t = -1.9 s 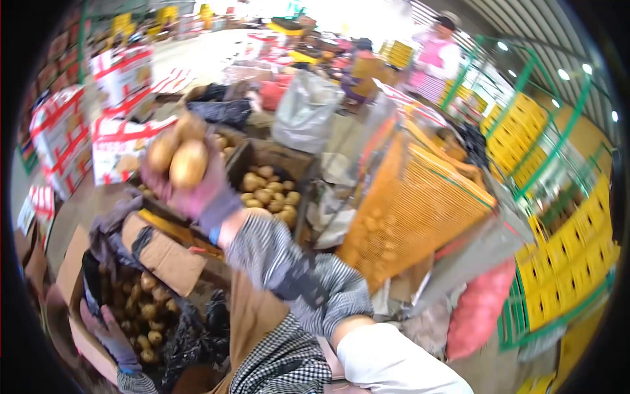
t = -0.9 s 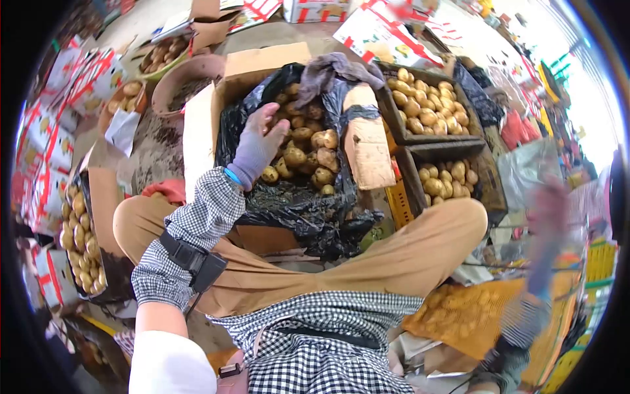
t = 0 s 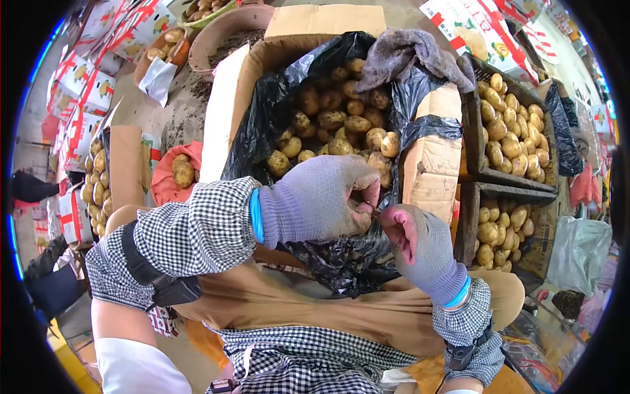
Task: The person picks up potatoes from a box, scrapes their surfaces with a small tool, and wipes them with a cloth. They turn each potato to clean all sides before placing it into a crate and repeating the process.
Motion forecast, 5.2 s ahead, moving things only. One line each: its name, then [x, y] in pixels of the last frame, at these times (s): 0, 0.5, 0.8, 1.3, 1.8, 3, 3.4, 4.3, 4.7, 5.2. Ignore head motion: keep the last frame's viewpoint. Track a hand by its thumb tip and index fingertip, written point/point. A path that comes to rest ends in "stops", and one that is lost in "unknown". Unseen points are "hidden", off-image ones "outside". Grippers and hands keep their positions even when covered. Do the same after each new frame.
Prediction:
small scraping knife with red string: [378, 212] [461, 174] [478, 178] [482, 184] [404, 185] [472, 182] [387, 193] [378, 197] [446, 166] [363, 186]
round muddy potato: hidden [343, 204] [343, 204] [343, 211] [372, 193] [384, 185] [329, 211] [344, 225] [332, 206] [335, 204]
left hand: [360, 211]/[363, 202] [190, 83]/[186, 69] [316, 158]/[328, 137] [338, 218]/[340, 211] [322, 182]/[327, 172] [391, 170]/[390, 175] [320, 174]/[345, 187] [354, 218]/[361, 206] [331, 183]/[351, 188] [328, 180]/[348, 179]
right hand: [395, 237]/[388, 222] [471, 208]/[462, 194] [483, 205]/[485, 183] [482, 211]/[484, 189] [418, 215]/[417, 184] [471, 210]/[469, 177] [393, 221]/[395, 185] [381, 201]/[376, 199] [446, 168]/[443, 163] [360, 212]/[358, 188]

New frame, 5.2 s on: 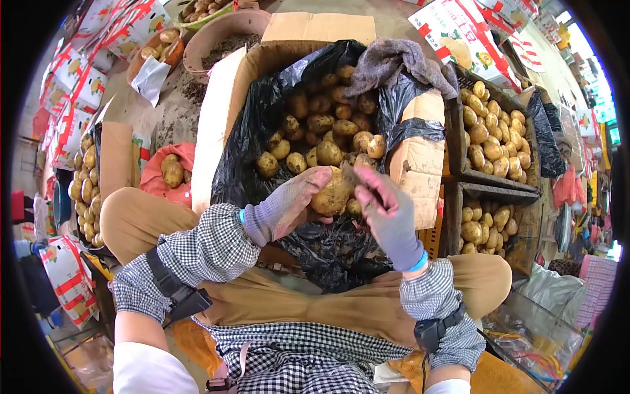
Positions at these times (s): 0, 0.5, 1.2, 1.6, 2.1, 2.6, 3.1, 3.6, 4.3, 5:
small scraping knife with red string: [354, 179] [338, 197] [360, 174] [372, 175] [341, 193] [350, 189] [360, 182] [355, 224] hidden hidden
grey-purple wiping cloth: [397, 65] [397, 65] [397, 65] [397, 65] [397, 65] [397, 65] [397, 65] [397, 65] [397, 65] [364, 186]
round muddy potato: [331, 193] [322, 191] [327, 186] [332, 188] [330, 195] [332, 195] [330, 191] [337, 189] [322, 164] [335, 214]
left hand: [322, 173]/[339, 174] [311, 166]/[335, 178] [313, 162]/[340, 177] [337, 192]/[341, 164] [337, 216]/[342, 171] [335, 219]/[341, 170] [326, 209]/[336, 159] [323, 204]/[337, 154] [320, 167]/[327, 145] [337, 187]/[348, 180]
right hand: [352, 203]/[350, 181] [350, 206]/[340, 188] [359, 195]/[358, 173] [367, 195]/[370, 170] [353, 203]/[353, 181] [350, 207]/[349, 184] [358, 201]/[359, 179] [358, 197]/[350, 179] [427, 100]/[443, 85] [345, 206]/[358, 190]

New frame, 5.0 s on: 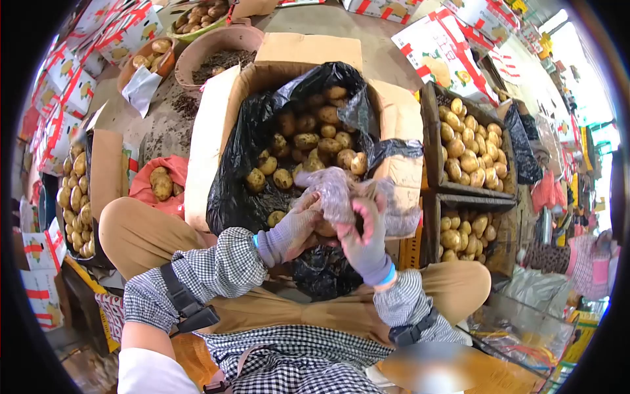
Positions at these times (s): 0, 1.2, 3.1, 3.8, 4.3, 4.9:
grey-purple wiping cloth: [349, 197] [367, 202] [449, 189] [426, 186] [403, 183] [402, 186]
round muddy potato: [326, 223] [337, 216] hidden hidden hidden hidden
smooth oval yellow potato: hidden hidden [345, 195] [344, 196] [337, 200] [431, 200]
left hand: [327, 198]/[336, 191] [325, 192]/[345, 211] [303, 163]/[315, 135] [343, 203]/[339, 194] [326, 184]/[341, 190] [380, 172]/[379, 167]
right hand: [335, 214]/[346, 200] [355, 199]/[361, 190] [469, 219]/[490, 210] [456, 205]/[451, 191] [411, 218]/[415, 211] [450, 193]/[421, 183]

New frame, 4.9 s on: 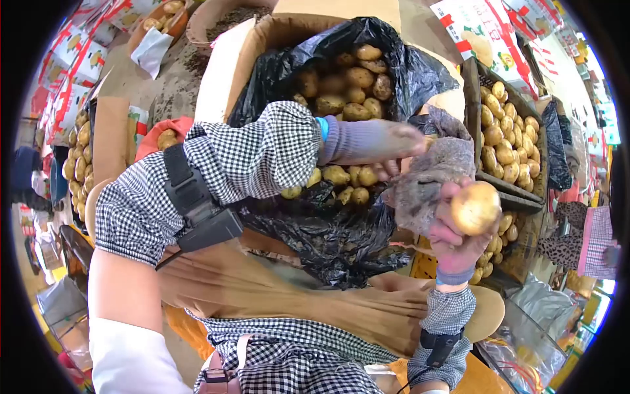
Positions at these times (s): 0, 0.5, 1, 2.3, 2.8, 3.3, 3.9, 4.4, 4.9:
small scraping knife with red string: hidden hidden hidden hidden [508, 233] [410, 193] [394, 182] [387, 179] [378, 176]
smooth oval yellow potato: [475, 208] [489, 214] [463, 212] hidden hidden hidden hidden hidden hidden
long muddy potato: hidden [340, 172] [364, 180] [345, 173] [364, 213] [365, 195] [360, 194] [345, 171] [334, 169]
left hand: [419, 160]/[416, 151] [340, 187]/[342, 161] [354, 215]/[375, 157] [319, 178]/[354, 155] [343, 217]/[379, 177] [362, 217]/[373, 165] [356, 207]/[371, 164] [337, 155]/[365, 159] [330, 153]/[355, 148]
right hand: [496, 202]/[465, 182] [515, 216]/[478, 186] [489, 214]/[451, 185] unknown

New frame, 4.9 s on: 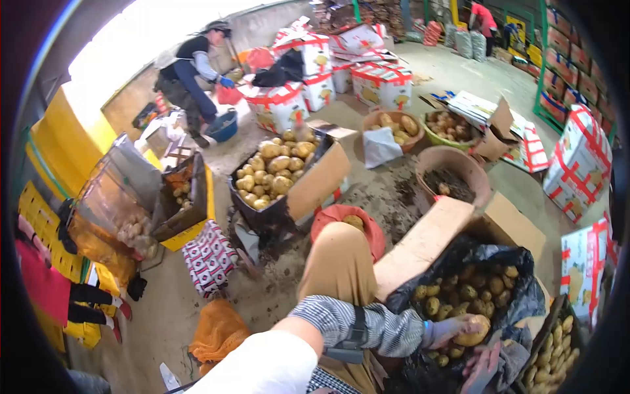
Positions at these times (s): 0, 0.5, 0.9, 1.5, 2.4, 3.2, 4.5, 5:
long muddy potato: [471, 330] [472, 340] [473, 336] [470, 341] [471, 341] [471, 338] [472, 307] [473, 311]
left hand: [479, 321]/[484, 325] [470, 355]/[485, 328] [464, 357]/[484, 325] [459, 359]/[481, 332] [471, 334]/[479, 332] [473, 323]/[482, 340] [474, 290]/[485, 305] [481, 292]/[490, 313]
right hand: [488, 349]/[494, 335] [479, 353]/[490, 336] [476, 357]/[488, 340] [484, 355]/[500, 338] [488, 353]/[494, 337] [483, 354]/[500, 337] [541, 281]/[548, 269] [540, 284]/[544, 268]

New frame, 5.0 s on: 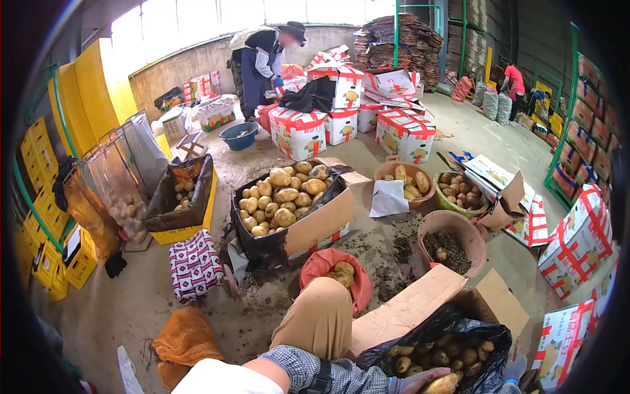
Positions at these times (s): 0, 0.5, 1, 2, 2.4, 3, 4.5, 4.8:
long muddy potato: [442, 384] [439, 385] [438, 388] outside outside outside outside outside
left hand: [454, 369]/[457, 389] [453, 369]/[455, 390] [449, 371]/[450, 392] [450, 382]/outside outside [449, 391]/outside [441, 389]/outside outside
right hand: [514, 359]/[522, 345] [507, 359]/[519, 347] [515, 361]/[530, 347] outside outside outside outside outside

